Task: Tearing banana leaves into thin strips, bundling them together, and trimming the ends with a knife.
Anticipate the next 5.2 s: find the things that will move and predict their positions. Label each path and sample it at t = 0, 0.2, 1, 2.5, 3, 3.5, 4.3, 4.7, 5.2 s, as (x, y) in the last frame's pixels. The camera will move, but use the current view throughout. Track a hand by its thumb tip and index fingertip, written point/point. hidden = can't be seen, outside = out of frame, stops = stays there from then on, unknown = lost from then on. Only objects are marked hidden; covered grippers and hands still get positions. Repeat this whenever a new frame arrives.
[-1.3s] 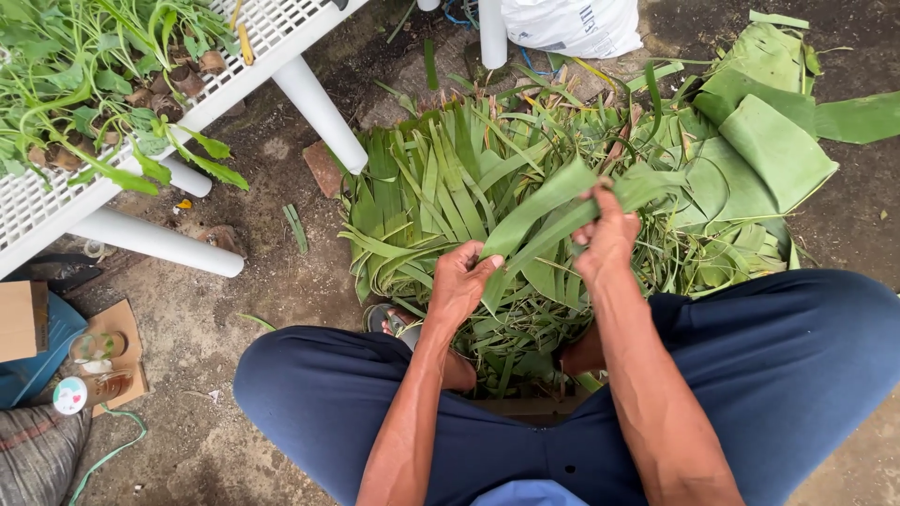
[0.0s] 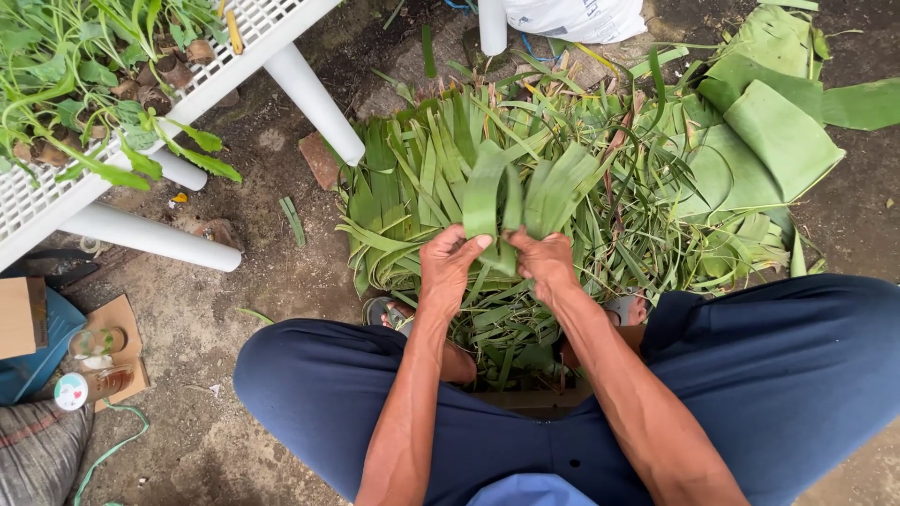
banana leaf piece: (484, 194) (429, 171) (480, 223) (496, 235) (520, 211) (527, 212) (528, 217) (492, 252) (499, 229)
bundle of banana leaf strips: (554, 197) (562, 212) (556, 199) (550, 200) (574, 187) (585, 188) (573, 168) (547, 201) (548, 201)
left hand: (487, 240)/(482, 230) (451, 227)/(449, 217) (495, 250)/(487, 242) (496, 247)/(496, 245) (504, 257)/(504, 255) (515, 259)/(521, 255) (495, 241)/(484, 219) (493, 244)/(492, 232) (494, 249)/(494, 243)
right hand: (506, 233)/(514, 243) (529, 221)/(540, 235) (503, 223)/(512, 232) (514, 224)/(515, 238) (531, 209)/(534, 213) (536, 210)/(546, 209) (530, 213)/(537, 217) (511, 232)/(512, 231) (508, 241)/(512, 241)

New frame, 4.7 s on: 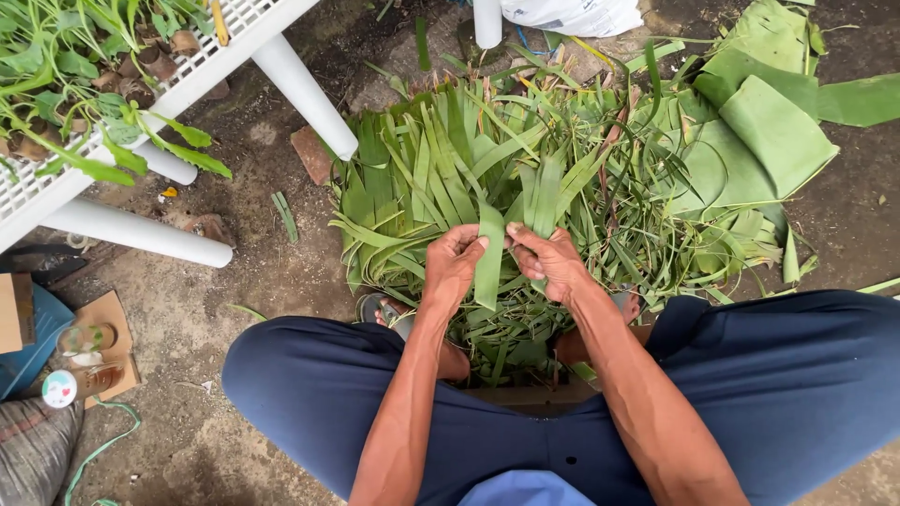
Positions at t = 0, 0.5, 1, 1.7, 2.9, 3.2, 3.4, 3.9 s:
banana leaf piece: (489, 250) (497, 227) (497, 228) (473, 222) (405, 74) (409, 40) outside (442, 63)
bundle of banana leaf strips: (546, 200) (547, 199) (547, 200) (580, 182) (454, 54) (462, 35) (464, 11) (477, 69)
left hand: (491, 242)/(490, 231) (492, 248)/(492, 241) (495, 249)/(492, 244) (477, 228)/(478, 218) (392, 50)/(398, 48) (403, 32)/(415, 21) (407, 21)/(421, 18) (412, 51)/(432, 71)
right hand: (509, 231)/(511, 230) (507, 240)/(510, 240) (506, 238)/(509, 242) (542, 224)/(560, 233) (412, 38)/(436, 99) (410, 85)/(474, 103) (413, 90)/(428, 115) (456, 116)/(454, 141)

